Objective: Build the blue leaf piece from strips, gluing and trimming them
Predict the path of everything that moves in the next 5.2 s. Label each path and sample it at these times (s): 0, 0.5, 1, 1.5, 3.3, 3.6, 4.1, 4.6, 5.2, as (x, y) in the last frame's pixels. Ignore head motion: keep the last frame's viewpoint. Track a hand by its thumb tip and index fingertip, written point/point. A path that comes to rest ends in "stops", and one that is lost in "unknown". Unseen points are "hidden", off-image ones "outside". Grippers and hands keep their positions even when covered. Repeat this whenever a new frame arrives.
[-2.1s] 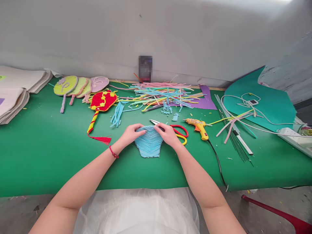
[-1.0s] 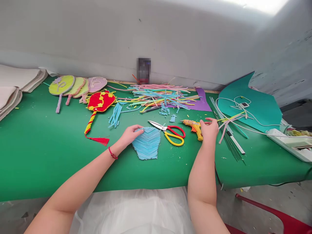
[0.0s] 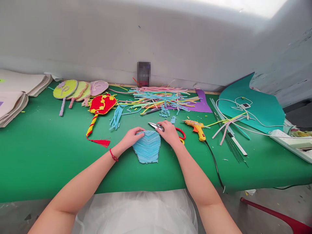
red and yellow scissors: (169, 133) (175, 131) stops
short blue pipe-cleaner strip: hidden (162, 132) (161, 136) (161, 141) hidden (160, 128) (164, 128) (181, 115) (147, 133)
left hand: (145, 133)/(146, 133) (145, 134)/(146, 133) (145, 133)/(146, 132) (146, 134)/(145, 130) (145, 132)/(144, 129) (147, 132)/(148, 130) (146, 131)/(147, 130) (145, 132)/(146, 128) (150, 138)/(146, 142)
right hand: (157, 128)/(157, 124) (162, 126)/(162, 121) (166, 136)/(162, 136) (164, 133)/(161, 132) unknown

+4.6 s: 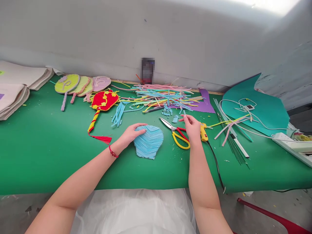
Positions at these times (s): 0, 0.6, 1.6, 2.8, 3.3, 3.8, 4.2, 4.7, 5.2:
short blue pipe-cleaner strip: (184, 114) (149, 131) (165, 126) (156, 129) (158, 126) (159, 124) (161, 124) (162, 126) (162, 126)
left hand: (147, 130)/(147, 126) (152, 136)/(148, 140) (114, 108)/(117, 111) (142, 135)/(140, 132) (148, 133)/(148, 130) (148, 132)/(152, 128) (147, 130)/(151, 129) (146, 130)/(150, 128) (148, 132)/(151, 132)
right hand: (184, 115)/(180, 117) (151, 132)/(144, 135) (165, 123)/(157, 120) (157, 131)/(156, 134) (158, 128)/(157, 133) (159, 125)/(158, 130) (160, 124)/(158, 128) (163, 124)/(159, 124) (159, 127)/(159, 130)

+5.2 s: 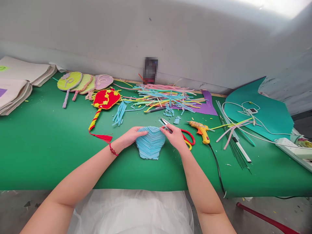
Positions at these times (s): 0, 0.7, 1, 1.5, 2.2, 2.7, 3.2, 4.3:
short blue pipe-cleaner strip: (164, 127) (151, 128) stops
left hand: (150, 132)/(153, 132) (149, 130)/(151, 129) (149, 130)/(151, 129) (149, 130)/(151, 129) (149, 129)/(151, 130) (149, 128)/(151, 129) (147, 125)/(148, 127) (148, 126)/(148, 128)
right hand: (161, 128)/(161, 131) (154, 132)/(156, 134) (153, 133)/(155, 136) (153, 132)/(155, 135) (154, 133)/(154, 136) (153, 133)/(153, 137) (155, 131)/(152, 131) (154, 131)/(150, 131)

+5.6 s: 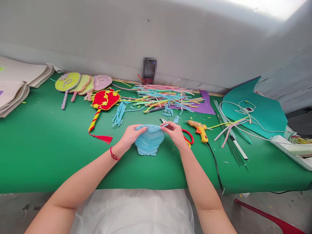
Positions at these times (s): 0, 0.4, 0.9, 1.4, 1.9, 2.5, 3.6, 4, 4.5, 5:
short blue pipe-cleaner strip: (162, 126) (159, 127) (159, 128) (159, 129) (159, 128) (159, 128) (159, 130) (158, 131) stops
right hand: (160, 128)/(160, 127) (159, 129)/(157, 128) (158, 130)/(157, 129) (158, 130)/(156, 130) (159, 129)/(157, 130) (159, 129)/(158, 130) (158, 132)/(158, 131) (157, 132)/(157, 131) (182, 139)/(183, 134) (160, 136)/(159, 132)

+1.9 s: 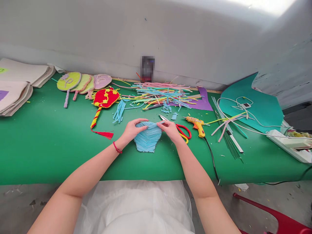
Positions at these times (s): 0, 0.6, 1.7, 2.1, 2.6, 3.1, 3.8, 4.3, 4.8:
blue pipe-cleaner leaf piece: (148, 137) (147, 137) (147, 138) (147, 140) (146, 139) (147, 139) (147, 142) stops
left hand: (148, 127)/(148, 121) (148, 126)/(149, 122) (148, 127)/(148, 124) (149, 129)/(148, 127) (148, 128)/(146, 126) (148, 128)/(147, 127) (149, 131)/(148, 130) (151, 133)/(149, 133) (150, 133)/(148, 133)
right hand: (157, 124)/(156, 126) (158, 124)/(157, 125) (157, 127)/(156, 127) (156, 127)/(156, 127) (180, 134)/(181, 129) (159, 130)/(158, 128) (153, 130)/(153, 129) (153, 130)/(153, 130) (179, 135)/(180, 130)

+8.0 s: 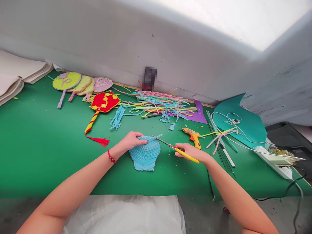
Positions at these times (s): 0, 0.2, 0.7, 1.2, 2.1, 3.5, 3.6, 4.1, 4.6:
red and yellow scissors: (176, 150) (176, 149) (176, 150) (175, 150) (174, 137) stops
yellow hot glue gun: (194, 135) (194, 135) (194, 135) (194, 135) (194, 135) (195, 133) (201, 131) (174, 124) (175, 124)
left hand: (148, 142)/(146, 142) (149, 142)/(146, 143) (148, 143)/(146, 143) (148, 143)/(145, 143) (148, 141)/(146, 140) (145, 138)/(146, 137) (145, 139)/(146, 137) (145, 133)/(146, 134) (151, 128)/(152, 126)
right hand: (173, 154)/(180, 154) (173, 154)/(180, 154) (172, 156)/(181, 155) (171, 157)/(180, 156) (155, 142)/(154, 139) (198, 132)/(198, 136) (201, 131)/(202, 135) (176, 125)/(175, 129) (177, 125)/(176, 129)

